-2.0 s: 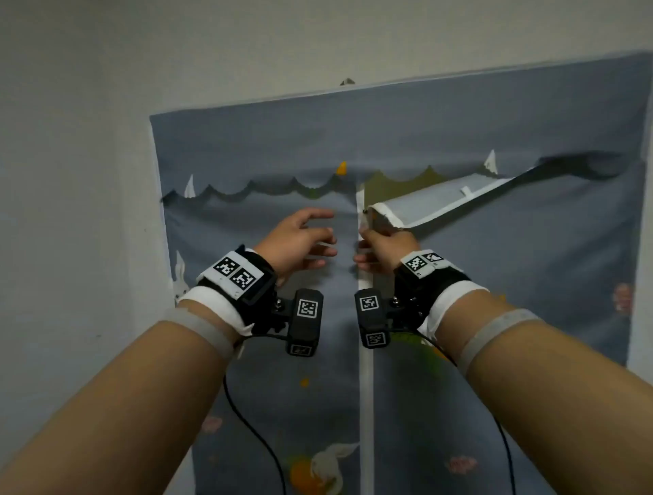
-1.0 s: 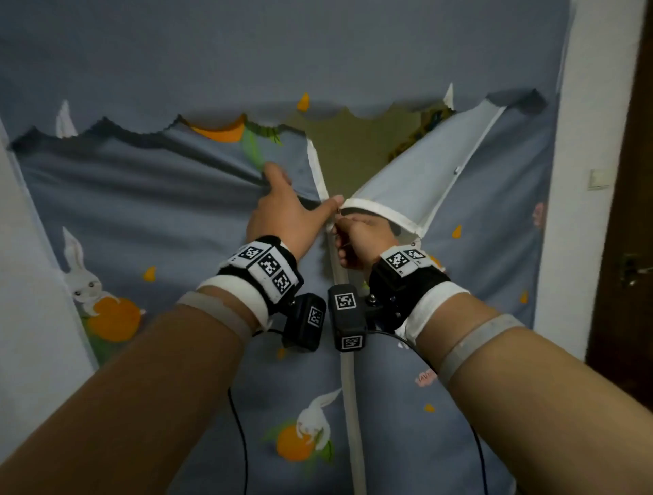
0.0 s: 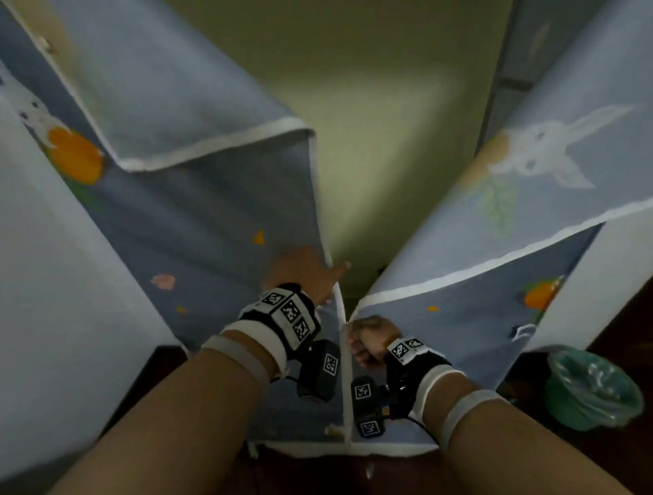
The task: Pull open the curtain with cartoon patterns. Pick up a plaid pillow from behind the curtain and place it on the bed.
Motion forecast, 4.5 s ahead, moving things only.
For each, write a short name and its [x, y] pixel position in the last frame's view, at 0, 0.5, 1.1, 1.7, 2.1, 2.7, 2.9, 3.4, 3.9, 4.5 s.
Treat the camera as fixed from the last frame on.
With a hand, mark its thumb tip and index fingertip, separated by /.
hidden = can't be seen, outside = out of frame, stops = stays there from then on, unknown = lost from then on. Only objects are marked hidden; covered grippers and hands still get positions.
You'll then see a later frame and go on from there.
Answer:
blue cartoon-patterned curtain panel: [214, 214] [215, 300] [253, 370] [234, 377] [205, 296] stops
blue cartoon-patterned curtain panel: [480, 276] [428, 303] [416, 365] [421, 390] [501, 274] [537, 232] [538, 231] [633, 294] [520, 279] [520, 279]
blue plaid pillow: hidden hidden [359, 329] [359, 329] [359, 329] [359, 329] [359, 329] [359, 329] [359, 329] [370, 310]
left hand: [353, 258]/[328, 291] [326, 368]/[320, 368] [333, 406]/[335, 422] [279, 421]/[293, 431] [363, 348]/[370, 354] [490, 240]/[456, 208] [476, 224]/[477, 227] [623, 317]/outside [432, 285]/[431, 294] [369, 326]/[364, 316]
right hand: [352, 334]/[351, 337] [347, 389]/[350, 402] [349, 439]/[348, 445] [344, 436]/[343, 449] [378, 344]/[369, 350] [495, 289]/[493, 302] [485, 290]/[482, 300] [544, 350]/[535, 345] [404, 364]/[399, 342] [367, 347]/[378, 341]

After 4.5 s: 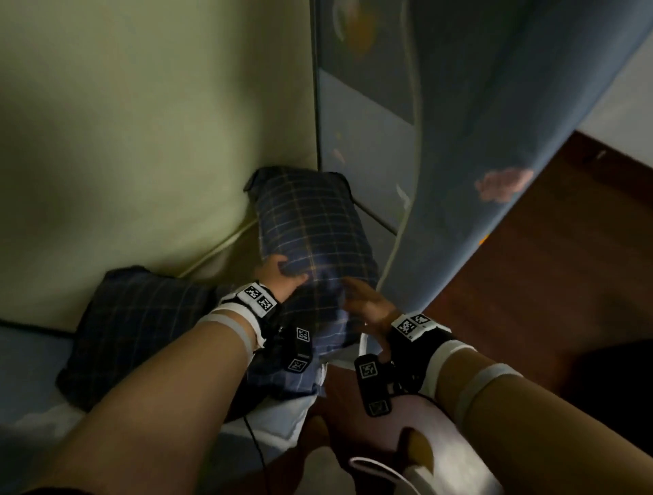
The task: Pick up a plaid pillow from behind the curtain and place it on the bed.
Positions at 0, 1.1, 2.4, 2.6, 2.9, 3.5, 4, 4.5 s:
blue plaid pillow: [311, 260] [348, 303] hidden hidden hidden hidden hidden hidden
left hand: [313, 275]/[290, 264] [281, 281]/[279, 276] unknown
right hand: [338, 304]/[339, 286] [369, 268]/[352, 284] unknown

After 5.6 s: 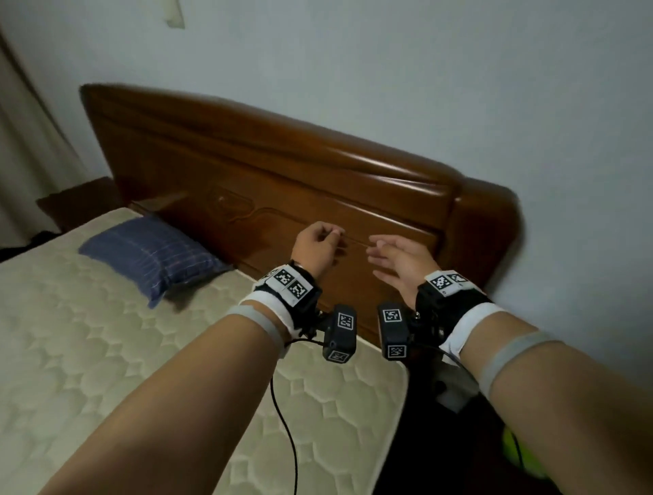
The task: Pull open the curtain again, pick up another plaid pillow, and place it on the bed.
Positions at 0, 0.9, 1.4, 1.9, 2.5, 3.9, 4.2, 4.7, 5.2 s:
blue plaid pillow: hidden hidden hidden hidden hidden hidden hidden outside [358, 392]

